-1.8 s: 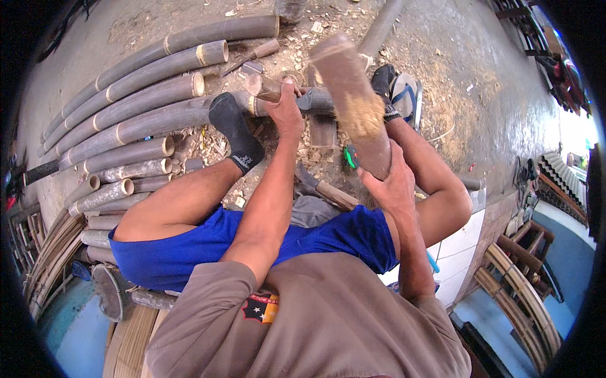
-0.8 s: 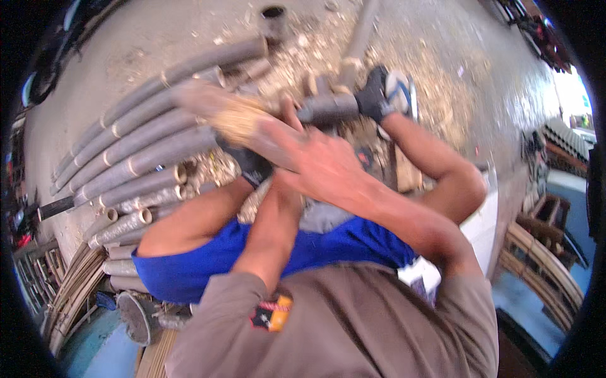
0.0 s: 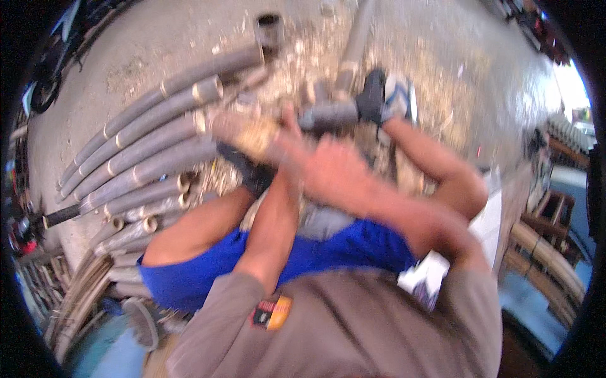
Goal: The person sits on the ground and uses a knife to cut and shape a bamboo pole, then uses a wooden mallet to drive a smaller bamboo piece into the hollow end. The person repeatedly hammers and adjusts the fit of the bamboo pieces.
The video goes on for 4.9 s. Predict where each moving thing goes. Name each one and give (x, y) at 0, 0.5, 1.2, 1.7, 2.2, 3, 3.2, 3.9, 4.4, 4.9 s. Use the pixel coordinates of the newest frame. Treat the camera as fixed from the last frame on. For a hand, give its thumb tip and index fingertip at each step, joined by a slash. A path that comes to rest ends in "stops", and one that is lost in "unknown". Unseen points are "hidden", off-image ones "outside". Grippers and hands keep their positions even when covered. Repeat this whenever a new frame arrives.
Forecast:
short frayed bamboo mallet: (263, 141) (196, 158) (405, 162) (438, 141) (394, 124) (442, 130) (396, 129) (434, 131) (414, 127) (459, 117)
carving knife with thick wooden handle: hidden (276, 114) (322, 111) (356, 111) (350, 109) (348, 111) (326, 97) (364, 119) (360, 115) (355, 117)
left hand: (281, 118)/(280, 120) (278, 116)/(279, 117) (382, 122)/(372, 113) (369, 121)/(364, 105) (368, 117)/(359, 102) (360, 116)/(354, 104) (338, 95)/(330, 87) (379, 124)/(370, 109) (373, 119)/(363, 105) (370, 124)/(361, 113)
right hand: (271, 168)/(249, 142) (251, 201)/(219, 178) (413, 235)/(432, 184) (421, 186)/(427, 166) (393, 156)/(409, 143) (400, 147)/(398, 139) (396, 146)/(398, 132) (423, 168)/(428, 147) (410, 155)/(426, 132) (416, 160)/(428, 123)

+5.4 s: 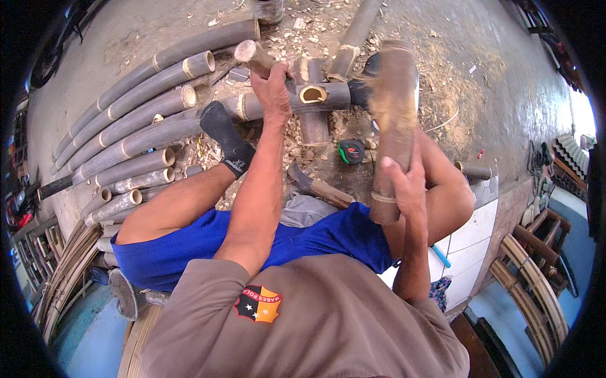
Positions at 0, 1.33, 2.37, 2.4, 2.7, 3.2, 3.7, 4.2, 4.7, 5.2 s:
short frayed bamboo mallet: (395, 129) (158, 170) (433, 132) (403, 131) (397, 127) (390, 113) (241, 102) (398, 61) (452, 95) (452, 95)
carving knife with thick wooden handle: (271, 74) (269, 104) (356, 103) (356, 103) (352, 103) (282, 86) (305, 88) (330, 91) (363, 131) (364, 151)
long bamboo pole with carved hole: (189, 124) (189, 124) (189, 124) (189, 124) (189, 124) (189, 124) (189, 124) (189, 124) (189, 124) (179, 131)
left hand: (281, 61)/(277, 65) (267, 92)/(279, 96) (370, 109)/(360, 95) (370, 110)/(359, 97) (368, 109)/(358, 98) (301, 83)/(296, 79) (274, 88)/(284, 88) (349, 101)/(342, 99) (358, 149)/(363, 132) (303, 117)/(296, 82)
right hand: (385, 159)/(407, 128) (247, 169)/(249, 118) (410, 163)/(434, 145) (402, 161)/(426, 142) (413, 148)/(424, 139) (382, 138)/(405, 111) (265, 150)/(256, 92) (400, 97)/(417, 61) (367, 121)/(373, 106) (362, 143)/(362, 134)

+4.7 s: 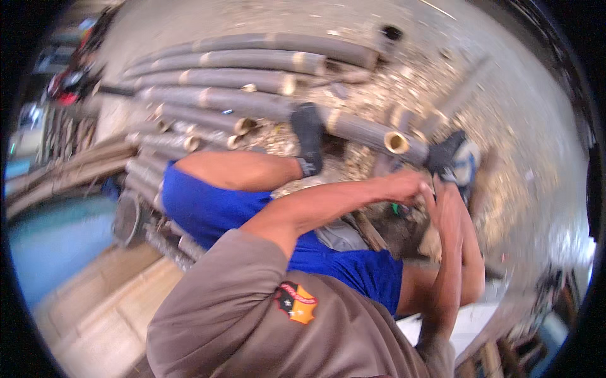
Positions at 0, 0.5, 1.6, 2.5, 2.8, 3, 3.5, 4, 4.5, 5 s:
carving knife with thick wooden handle: (423, 192) (417, 209) (406, 182) (377, 169) (385, 178) (381, 175) (377, 167) (396, 178) (418, 151) (376, 171)
long bamboo pole with carved hole: (270, 107) (264, 110) (281, 110) (280, 111) (282, 108) (280, 111) (282, 109) stops
left hand: (412, 205)/(422, 193) (379, 155)/(386, 123) (400, 157)/(386, 130) (386, 153)/(380, 128) (378, 155)/(385, 128) (378, 150)/(386, 128) (380, 147)/(386, 129) (396, 156)/(386, 131) (399, 150)/(387, 132) (373, 155)/(373, 129)
right hand: (431, 185)/(440, 174) (420, 202)/(422, 194) (398, 175)/(398, 173) (377, 154)/(375, 159) (378, 170)/(382, 171) (374, 166)/(377, 169) (373, 156)/(370, 159) (389, 172)/(391, 175) (410, 161)/(416, 159) (371, 160)/(372, 163)

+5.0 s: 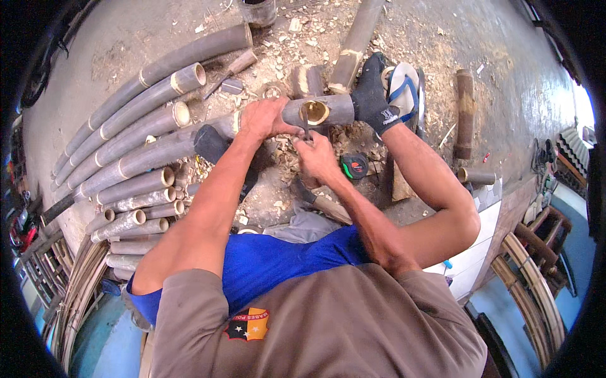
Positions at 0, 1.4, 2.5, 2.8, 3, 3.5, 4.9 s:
carving knife with thick wooden handle: (308, 149) (292, 70) (279, 88) (334, 75) (319, 73) (302, 76) (283, 105)
left hand: (297, 134)/(284, 106) (268, 62)/(304, 67) (284, 91)/(285, 93) (323, 65)/(322, 73) (313, 58)/(314, 76) (286, 70)/(310, 81) (274, 103)/(291, 98)
right hand: (296, 143)/(300, 142) (259, 55)/(265, 49) (250, 86)/(249, 81) (320, 46)/(320, 48) (307, 41)/(308, 45) (269, 60)/(272, 62) (251, 113)/(247, 100)

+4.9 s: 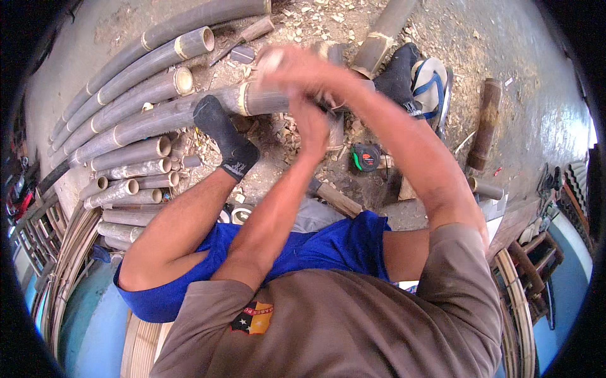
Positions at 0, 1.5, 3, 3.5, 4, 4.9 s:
carving knife with thick wooden handle: (298, 83) (332, 56) (292, 72) (398, 86) (360, 144) (350, 140)
left hand: (289, 79)/(308, 76) (329, 40)/(328, 62) (296, 78)/(304, 79) (403, 62)/(381, 85) (319, 113)/(315, 73) (343, 107)/(313, 80)
right hand: (261, 88)/(257, 72) (318, 17)/(319, 22) (248, 66)/(255, 70) (401, 85)/(421, 63) (344, 143)/(351, 131) (338, 133)/(338, 131)

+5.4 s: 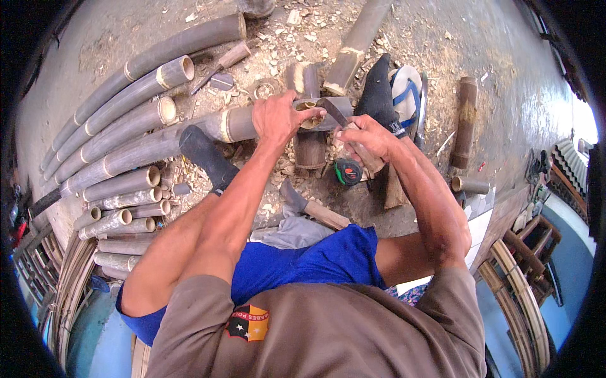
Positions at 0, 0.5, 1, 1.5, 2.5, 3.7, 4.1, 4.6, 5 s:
carving knife with thick wooden handle: (355, 138) (335, 148) (298, 152) (279, 111) (346, 119) (309, 156) (372, 86) (286, 77) (349, 78)
left hand: (324, 115)/(292, 104) (304, 132)/(294, 100) (296, 126)/(293, 96) (282, 121)/(277, 103) (325, 120)/(294, 99) (288, 132)/(274, 105) (367, 63)/(358, 66) (264, 68)/(296, 66) (342, 60)/(345, 96)
right hand: (338, 137)/(338, 138) (323, 157)/(330, 146) (284, 151)/(293, 153) (284, 84)/(277, 86) (339, 135)/(341, 126) (299, 135)/(296, 141) (377, 82)/(364, 71) (251, 65)/(266, 53) (350, 49)/(352, 53)

